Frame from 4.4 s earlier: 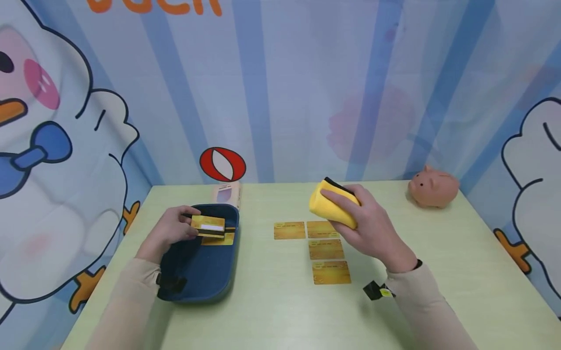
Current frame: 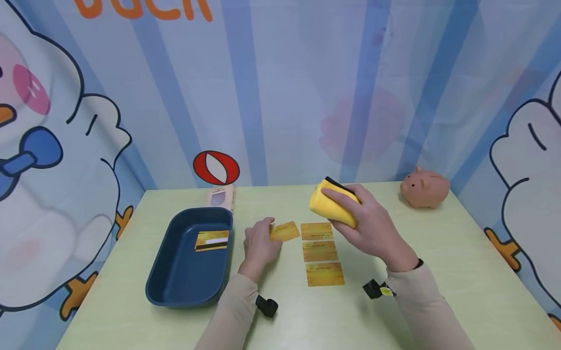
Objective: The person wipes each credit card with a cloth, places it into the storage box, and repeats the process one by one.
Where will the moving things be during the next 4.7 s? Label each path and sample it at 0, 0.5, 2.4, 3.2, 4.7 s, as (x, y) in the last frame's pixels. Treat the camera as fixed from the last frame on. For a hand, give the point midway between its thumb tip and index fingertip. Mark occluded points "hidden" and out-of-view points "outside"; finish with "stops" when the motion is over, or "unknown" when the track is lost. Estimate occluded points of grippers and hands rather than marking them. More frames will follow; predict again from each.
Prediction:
yellow cloth with black trim: (333, 201) (333, 202) (330, 204) (329, 206) (303, 228)
gold credit card: (284, 231) (281, 232) (280, 230) (287, 219) hidden
left hand: (277, 225) (275, 227) (274, 227) (283, 213) (298, 221)
right hand: (322, 204) (322, 205) (321, 207) (318, 210) (291, 230)

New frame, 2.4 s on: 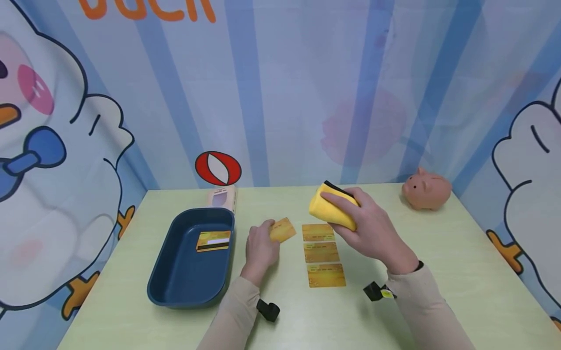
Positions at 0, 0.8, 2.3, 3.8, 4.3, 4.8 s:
yellow cloth with black trim: (332, 205) (331, 207) (305, 229) (317, 219) (322, 217) (326, 214)
gold credit card: (281, 230) (289, 220) hidden (288, 218) stops
left hand: (275, 227) (284, 214) (299, 222) (281, 209) stops
right hand: (322, 208) (320, 211) (293, 231) (308, 220) (312, 217) (316, 215)

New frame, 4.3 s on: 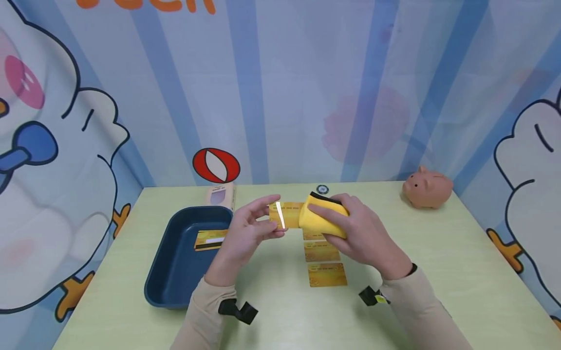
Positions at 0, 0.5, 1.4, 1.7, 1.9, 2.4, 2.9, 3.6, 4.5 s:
yellow cloth with black trim: (323, 216) (327, 213) (335, 206) (335, 206) (335, 206) (334, 206) (333, 207) (326, 214) (308, 230)
gold credit card: (287, 216) (287, 216) (295, 220) (297, 224) (295, 224) (296, 222) (298, 212) (299, 221) hidden
left hand: (278, 206) (278, 207) (283, 211) (286, 215) (286, 215) (286, 217) (289, 215) (292, 213) (302, 225)
right hand: (313, 216) (317, 214) (324, 208) (324, 208) (324, 208) (323, 208) (322, 209) (315, 216) (296, 234)

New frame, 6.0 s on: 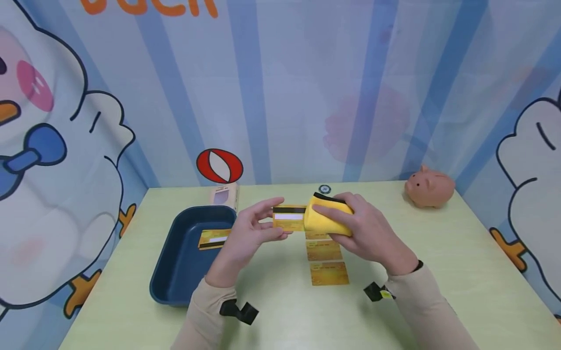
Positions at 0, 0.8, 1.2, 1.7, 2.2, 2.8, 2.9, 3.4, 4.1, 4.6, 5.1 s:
yellow cloth with black trim: (328, 215) (331, 214) (330, 215) (331, 214) (331, 215) (331, 214) (331, 213) (337, 209) (344, 203) stops
gold credit card: (291, 219) (239, 215) (208, 229) (206, 255) (211, 260) stops
left hand: (283, 210) (232, 207) (206, 218) (206, 242) (208, 243) (208, 244) (207, 244) (224, 224) (305, 234) (317, 248) (317, 263)
right hand: (318, 217) (321, 217) (320, 217) (321, 216) (321, 217) (322, 216) (322, 215) (326, 212) (332, 207) stops

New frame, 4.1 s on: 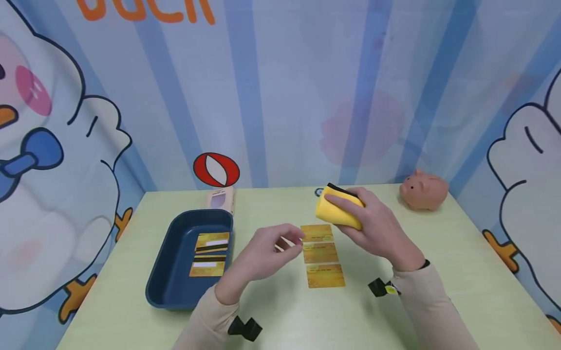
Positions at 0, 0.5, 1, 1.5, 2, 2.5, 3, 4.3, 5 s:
yellow cloth with black trim: (339, 206) (341, 205) (341, 206) (340, 207) (338, 207) (340, 208) (340, 208) (315, 225) (308, 231)
left hand: (301, 237) (313, 251) (314, 266) (314, 268) (312, 270) (312, 272) (314, 269) (298, 224) (302, 226)
right hand: (327, 209) (330, 208) (329, 208) (328, 209) (327, 210) (327, 210) (328, 209) (305, 226) (297, 238)

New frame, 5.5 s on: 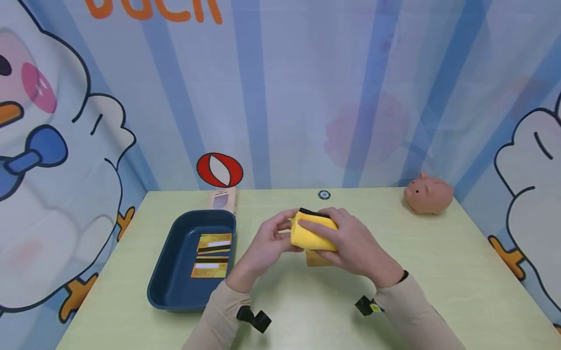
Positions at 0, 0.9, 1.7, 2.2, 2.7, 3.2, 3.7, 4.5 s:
yellow cloth with black trim: (314, 230) (327, 222) (339, 213) (343, 211) (342, 211) (340, 212) (339, 213) (320, 228)
gold credit card: hidden (296, 221) (298, 219) (297, 221) (282, 223) (298, 223) (299, 222) (310, 245)
left hand: (300, 220) (287, 212) (286, 211) (286, 214) (287, 218) (288, 218) (291, 220) (302, 223)
right hand: (304, 232) (317, 223) (329, 215) (332, 213) (331, 214) (330, 214) (328, 216) (312, 228)

